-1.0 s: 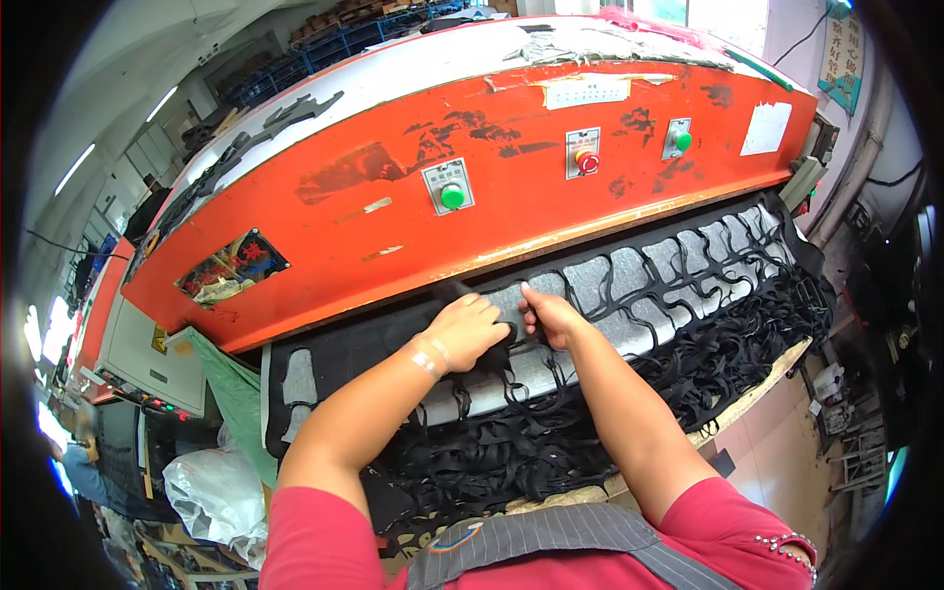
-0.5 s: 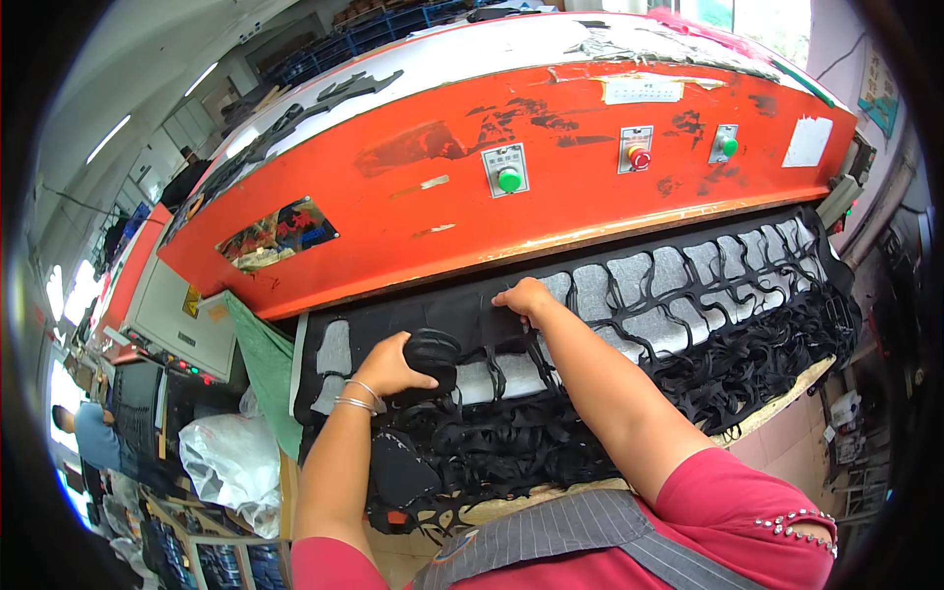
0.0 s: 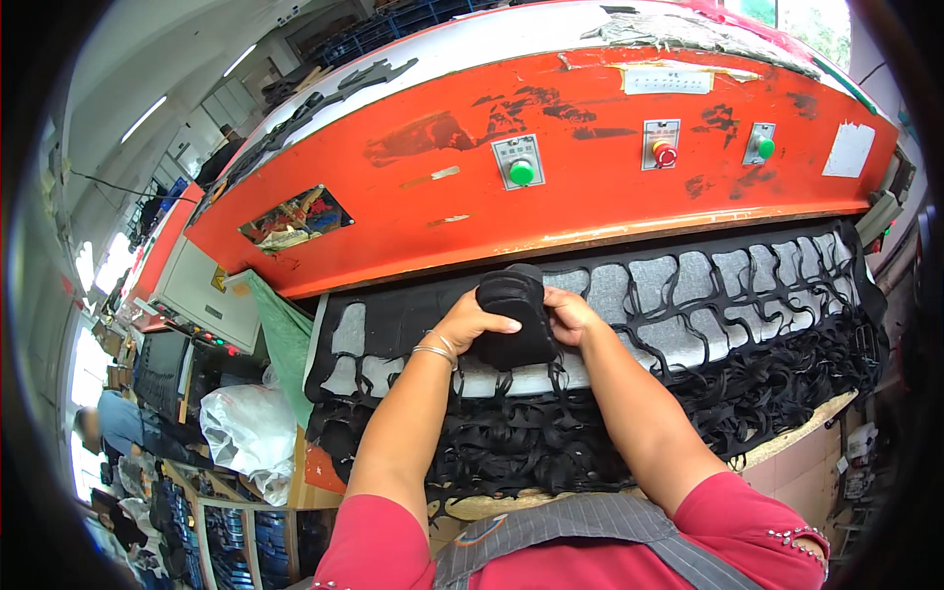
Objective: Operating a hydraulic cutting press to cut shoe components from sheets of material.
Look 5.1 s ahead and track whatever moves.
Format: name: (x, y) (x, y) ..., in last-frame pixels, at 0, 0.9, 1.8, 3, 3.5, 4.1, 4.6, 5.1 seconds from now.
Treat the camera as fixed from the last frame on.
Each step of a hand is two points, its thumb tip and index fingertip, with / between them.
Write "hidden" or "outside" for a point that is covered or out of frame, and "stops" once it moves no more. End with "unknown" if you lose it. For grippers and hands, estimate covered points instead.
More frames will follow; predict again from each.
stack of black cut fabric pieces: (513, 316) (379, 318) (404, 346) (431, 365) (355, 392) (431, 341) (327, 424) (341, 437)
black cut fabric piece: hidden hidden hidden (372, 321) (372, 321) (372, 321) (395, 336) (366, 331)
left hand: (515, 328)/(518, 296) (365, 342)/(366, 298) (379, 342)/(396, 331) (417, 355)/(425, 350) (344, 409)/(343, 375) (415, 356)/(422, 317) (341, 460)/(315, 412) (350, 464)/(324, 429)
right hand: (531, 291)/(518, 288) (466, 300)/(491, 301) (481, 302)/(503, 303) (481, 302)/(485, 297) (418, 305)/(442, 300) (449, 302)/(436, 309) (417, 316)/(449, 290) (386, 323)/(398, 300)

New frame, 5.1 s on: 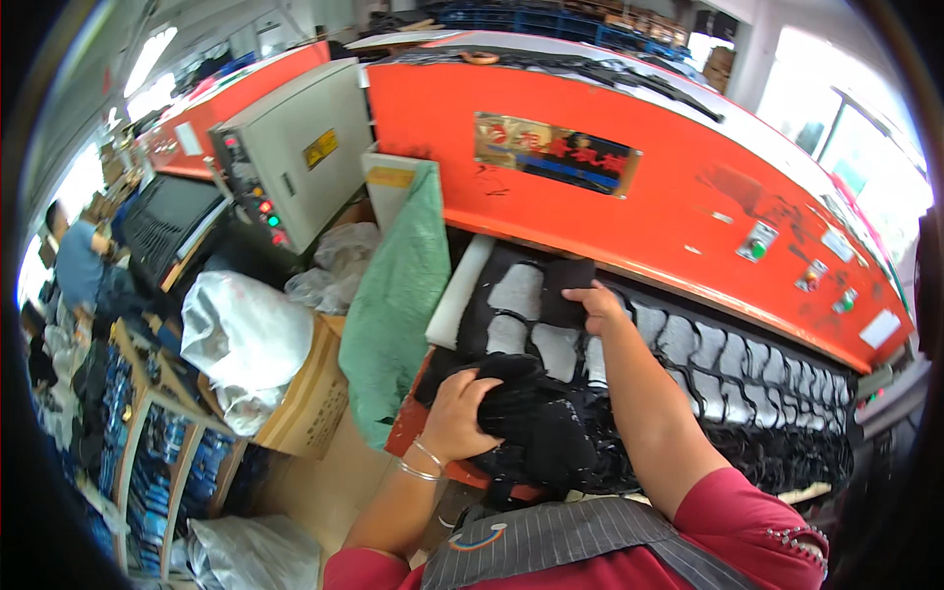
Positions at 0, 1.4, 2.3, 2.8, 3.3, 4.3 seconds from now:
stack of black cut fabric pieces: (513, 398) (545, 456) (594, 583) outside outside outside
left hand: (501, 433)/(497, 383) (545, 491)/(542, 434) outside/(547, 553) outside outside outside
right hand: (563, 292)/(569, 276) (570, 431)/(581, 392) (581, 581)/(548, 571) outside outside outside

